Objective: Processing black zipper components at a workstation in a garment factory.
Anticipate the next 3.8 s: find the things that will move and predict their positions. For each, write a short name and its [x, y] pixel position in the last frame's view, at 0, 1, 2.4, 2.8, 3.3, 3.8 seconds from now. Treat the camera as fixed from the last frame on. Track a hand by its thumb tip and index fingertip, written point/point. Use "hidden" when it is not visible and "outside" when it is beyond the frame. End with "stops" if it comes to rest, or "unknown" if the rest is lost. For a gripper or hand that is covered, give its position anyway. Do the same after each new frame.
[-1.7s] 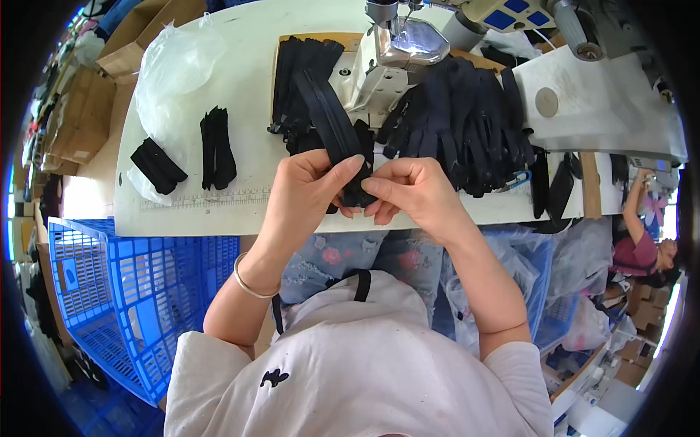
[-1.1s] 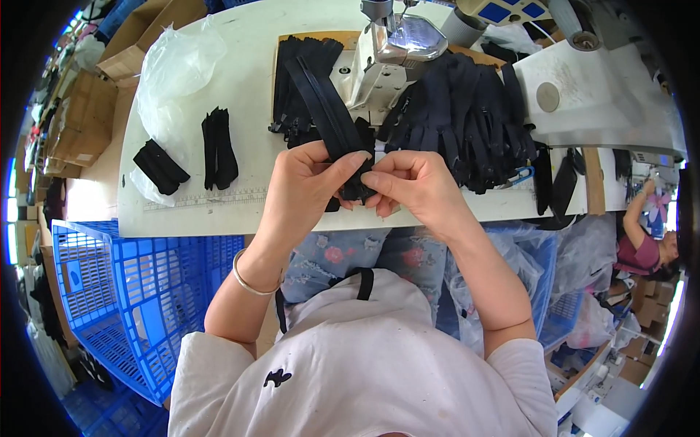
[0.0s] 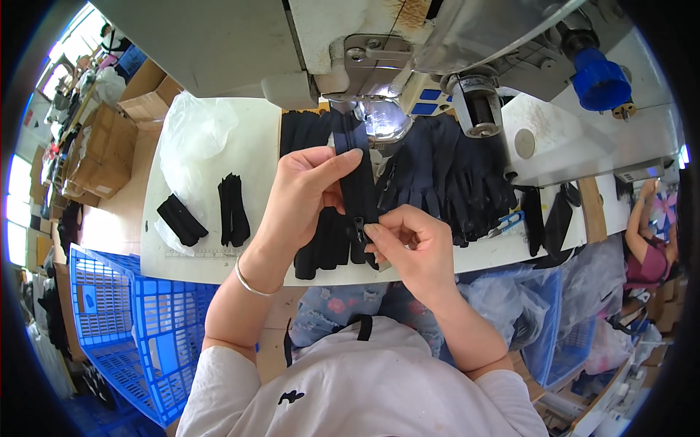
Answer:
black zipper: [354, 169] [359, 165] [355, 131] [347, 127] [302, 147] [295, 157]
left hand: [352, 150]/[350, 175] [357, 154]/[357, 171] [347, 119]/[349, 123] [342, 105]/[343, 108] [302, 148]/[301, 153] [378, 229]/[380, 213]
right hand: [368, 230]/[371, 233] [369, 213]/[373, 219] [371, 168]/[370, 177] [408, 241]/[402, 245] [419, 206]/[427, 179] [488, 174]/[493, 155]

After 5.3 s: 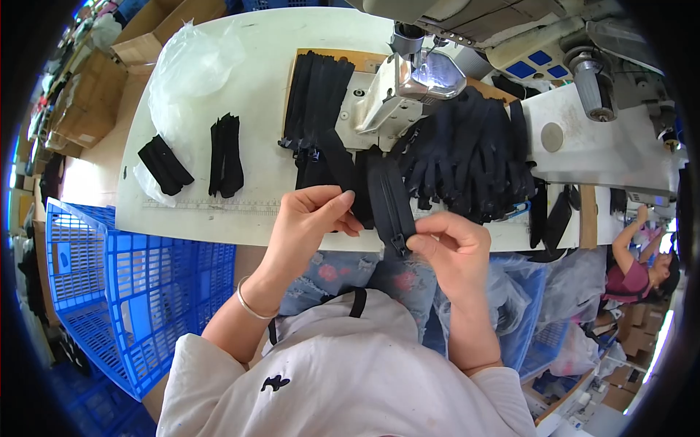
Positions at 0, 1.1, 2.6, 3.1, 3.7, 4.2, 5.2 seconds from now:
black zipper: [388, 202] [313, 209] [360, 155] [352, 141] [376, 123] [391, 127] [393, 119]
left hand: [350, 195]/[353, 212] [362, 215]/[366, 200] [371, 179]/[361, 205] [366, 187]/[369, 194] [388, 123]/[376, 146] [395, 109]/[393, 133] [405, 84]/[388, 107]
right hand: [405, 241]/[409, 229] [378, 223]/[392, 218] [377, 201]/[380, 207] [375, 203]/[373, 210] [395, 199]/[390, 207] [399, 205]/[398, 215] [397, 173]/[394, 184]

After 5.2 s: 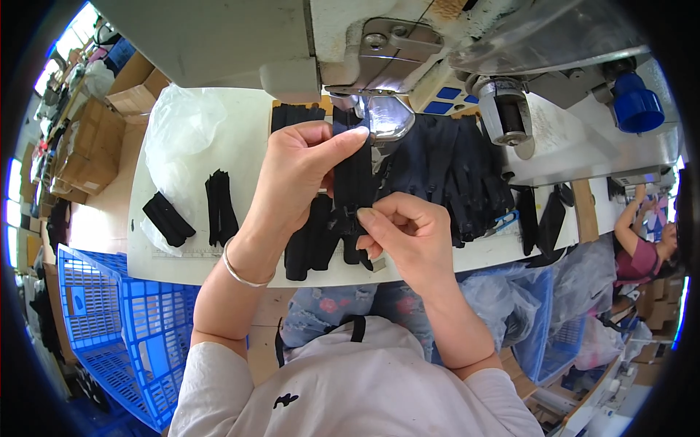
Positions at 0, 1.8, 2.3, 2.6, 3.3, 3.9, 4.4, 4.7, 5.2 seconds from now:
black zipper: [352, 166] [347, 123] [326, 113] [261, 176] [227, 193] [283, 180] [300, 150] [299, 148] hidden
black zipper: hidden hidden hidden hidden hidden hidden hidden [409, 164] [397, 226]
left hand: [359, 130]/[347, 155] [337, 106]/[336, 108] [314, 103]/[316, 106] [309, 187]/[302, 175] [241, 198]/[247, 191] [300, 216]/[302, 210] [299, 166]/[285, 153] [357, 255]/[358, 249] [397, 247]/[396, 267]
right hand: [362, 215]/[362, 224] [375, 175]/[373, 187] [364, 215]/[359, 221] [337, 222]/[350, 210] [298, 279]/[294, 274] [331, 270]/[342, 280] [408, 203]/[409, 183] [403, 193]/[399, 189] [397, 288]/[400, 275]

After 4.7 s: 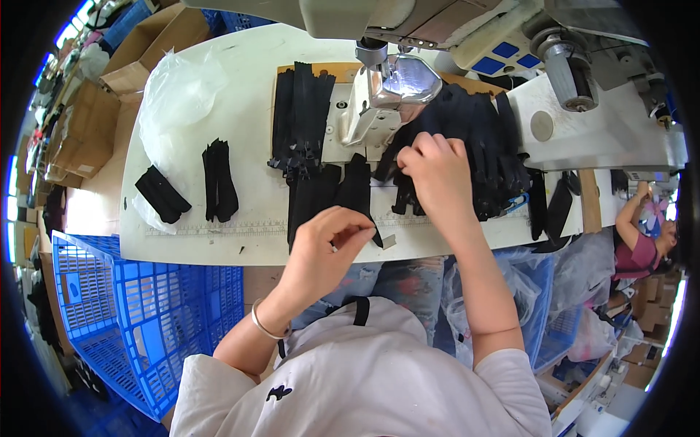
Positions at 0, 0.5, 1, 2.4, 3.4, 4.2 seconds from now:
black zipper: [421, 137] [409, 201] [394, 227] [345, 197] [338, 176] [360, 136]
left hand: [365, 231]/[366, 225] [409, 223]/[406, 245] [391, 223]/[381, 244] [336, 198]/[348, 217] [355, 207]/[354, 214] [367, 147]/[370, 169]
right hand: [414, 167]/[410, 162] [407, 268]/[411, 254] [407, 286]/[406, 280] [363, 228]/[365, 226] [366, 223]/[367, 228] [383, 217]/[384, 221]

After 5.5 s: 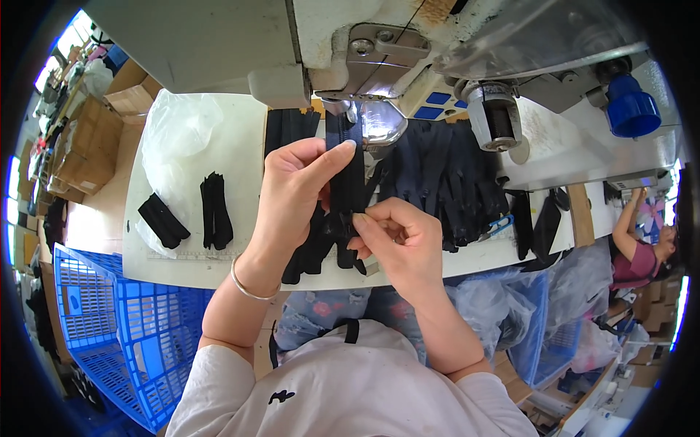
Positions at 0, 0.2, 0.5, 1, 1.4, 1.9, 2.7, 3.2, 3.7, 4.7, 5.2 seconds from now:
black zipper: [346, 169] [348, 174] [347, 172] [346, 166] [347, 142] [341, 125] [295, 148] [291, 156] stops
black zipper: hidden hidden hidden hidden hidden hidden hidden [450, 167] [390, 239] [359, 239] [328, 216]
left hand: [348, 143]/[340, 174] [347, 157]/[339, 176] [345, 198]/[346, 198] [344, 185]/[339, 193] [341, 137]/[336, 147] [332, 98]/[332, 108] [283, 170]/[277, 170] [424, 233]/[428, 189] [396, 258]/[387, 268] [325, 239]/[327, 255] [332, 241]/[334, 256]
right hand: [357, 220]/[358, 225] [357, 216]/[358, 222] [360, 212]/[360, 215] [361, 205]/[359, 215] [362, 158]/[361, 171] [400, 235]/[394, 241] [426, 186]/[425, 163] [471, 178]/[478, 163] [392, 293]/[394, 271] [375, 277]/[375, 269] [344, 255]/[352, 257]

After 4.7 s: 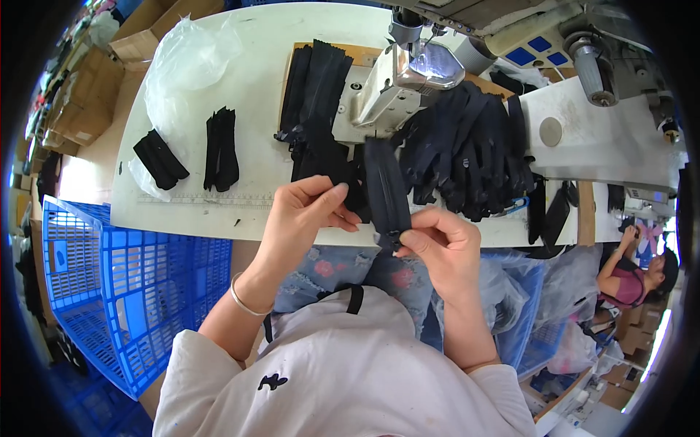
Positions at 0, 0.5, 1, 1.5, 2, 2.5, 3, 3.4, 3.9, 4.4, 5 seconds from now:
black zipper: [386, 191] [353, 163] [352, 152] [354, 142] [364, 118] [387, 118] [390, 108] [389, 105] [390, 108] [394, 86] [388, 63]
left hand: [346, 188]/[346, 206] [356, 190]/[354, 208] [361, 191]/[361, 205] [363, 194]/[363, 198] [371, 134]/[359, 154] [382, 104]/[382, 126] [396, 79]/[387, 104] [390, 127]/[389, 129] [382, 135]/[374, 140] [391, 80]/[382, 91] [380, 40]/[378, 43]
right hand: [399, 235]/[400, 227] [366, 208]/[373, 212] [371, 205]/[367, 214] [370, 207]/[366, 213] [383, 203]/[380, 208] [391, 192]/[391, 198] [397, 167]/[392, 175] [391, 162]/[388, 167] [396, 164]/[391, 176] [411, 102]/[404, 122] [453, 183]/[441, 182]

